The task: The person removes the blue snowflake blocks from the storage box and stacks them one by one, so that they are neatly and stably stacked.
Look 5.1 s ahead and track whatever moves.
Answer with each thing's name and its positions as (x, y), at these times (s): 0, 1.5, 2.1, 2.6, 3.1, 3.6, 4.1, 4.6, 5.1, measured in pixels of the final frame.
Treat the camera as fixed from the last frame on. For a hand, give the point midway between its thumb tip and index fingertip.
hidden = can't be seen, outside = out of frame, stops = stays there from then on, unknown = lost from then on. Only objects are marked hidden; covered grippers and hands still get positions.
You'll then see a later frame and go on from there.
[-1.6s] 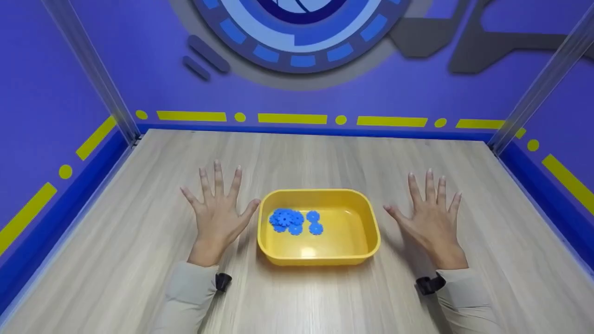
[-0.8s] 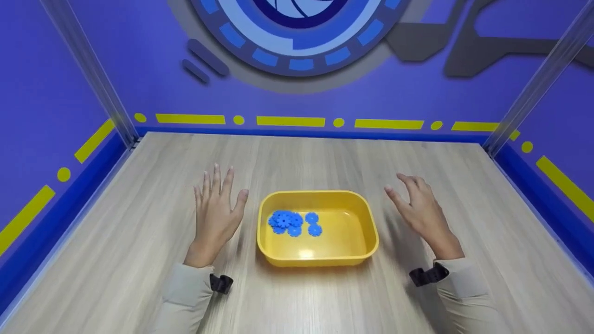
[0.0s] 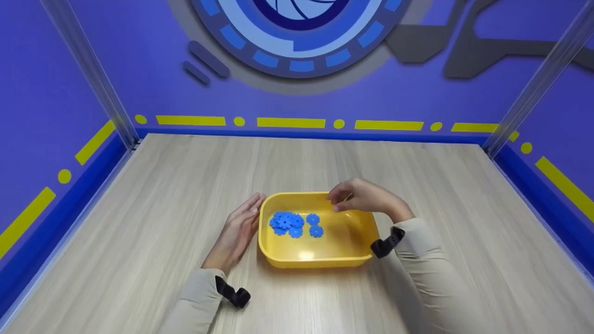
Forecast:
blue snowflake block: (316, 231) (317, 233) (324, 223) (342, 211) (362, 205) (379, 206) (386, 215) (389, 221) (390, 223)
right hand: (334, 209) (319, 234) (328, 221) (346, 211) (367, 204) (387, 206) (393, 214) (397, 221) (397, 223)

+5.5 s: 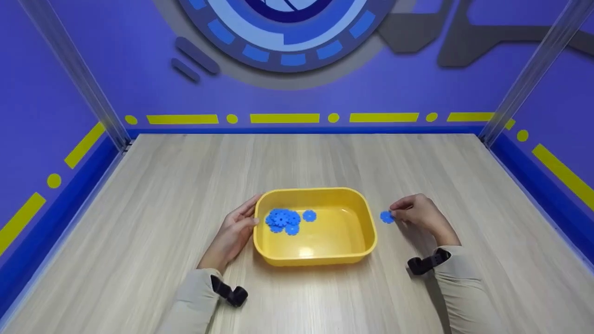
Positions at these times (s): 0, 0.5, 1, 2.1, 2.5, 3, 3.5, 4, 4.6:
blue snowflake block: (309, 215) (309, 215) (309, 215) (309, 215) (309, 215) (306, 218) (308, 226) (311, 228) (314, 221)
right hand: (394, 215) (392, 204) (381, 193) (327, 200) (314, 213) (310, 221) (312, 230) (314, 228) (317, 221)

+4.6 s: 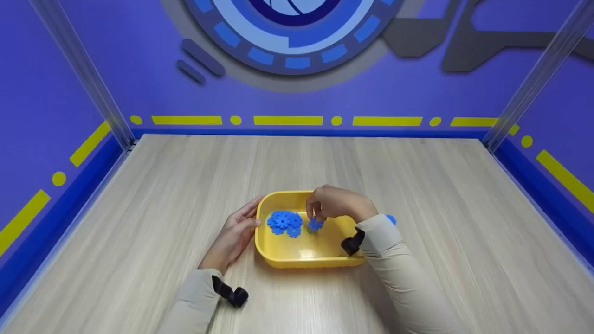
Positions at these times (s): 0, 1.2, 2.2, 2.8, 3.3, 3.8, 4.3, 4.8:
blue snowflake block: (316, 224) (341, 203) (378, 203) (388, 214) (389, 218) stops
right hand: (319, 223) (347, 202) (385, 204) (396, 214) (398, 217) (397, 219) (397, 218) (395, 214)

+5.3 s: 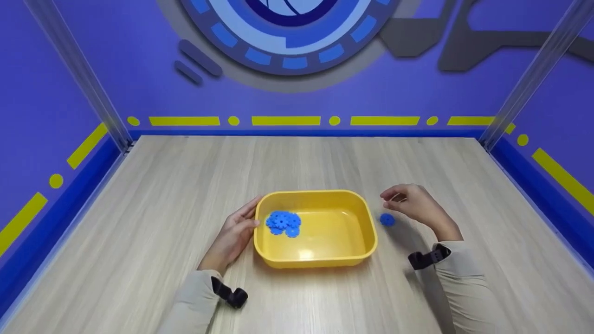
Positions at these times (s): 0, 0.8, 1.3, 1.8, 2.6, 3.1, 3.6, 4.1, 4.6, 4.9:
blue snowflake block: (293, 220) (293, 220) (293, 220) (293, 220) (292, 223) (293, 227) (297, 228) (306, 222) (318, 215) (326, 211)
right hand: (386, 204) (338, 196) (309, 206) (296, 220) (294, 228) (297, 232) (301, 228) (308, 223) (321, 213) (331, 211)

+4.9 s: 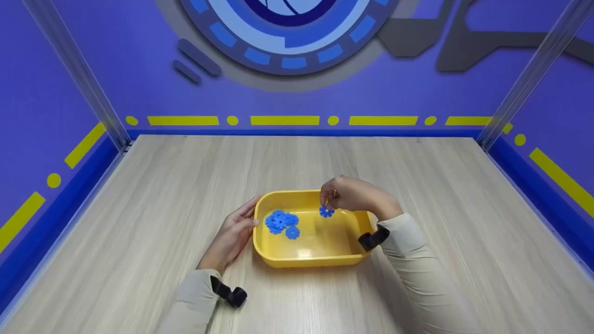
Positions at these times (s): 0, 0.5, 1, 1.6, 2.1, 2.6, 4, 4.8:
blue snowflake block: (326, 211) (347, 206) (368, 202) (382, 211) (385, 215) stops
right hand: (330, 210) (351, 205) (375, 203) (388, 211) (393, 214) (393, 216) (382, 203) (340, 193)

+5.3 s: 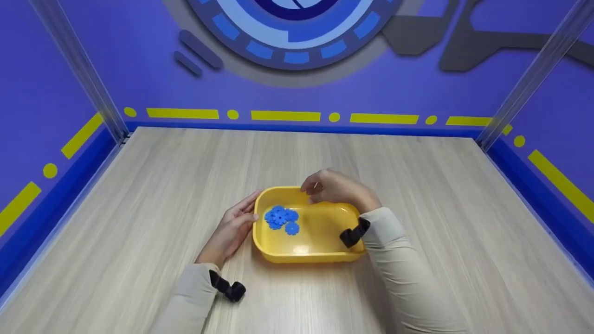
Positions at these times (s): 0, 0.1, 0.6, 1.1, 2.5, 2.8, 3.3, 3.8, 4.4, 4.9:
blue snowflake block: (278, 216) (278, 216) (278, 216) (278, 219) (289, 218) (295, 215) (313, 208) (337, 201) (362, 199) (381, 203)
right hand: (309, 200) (303, 203) (286, 216) (283, 221) (291, 220) (297, 215) (315, 208) (340, 201) (367, 199) (386, 203)

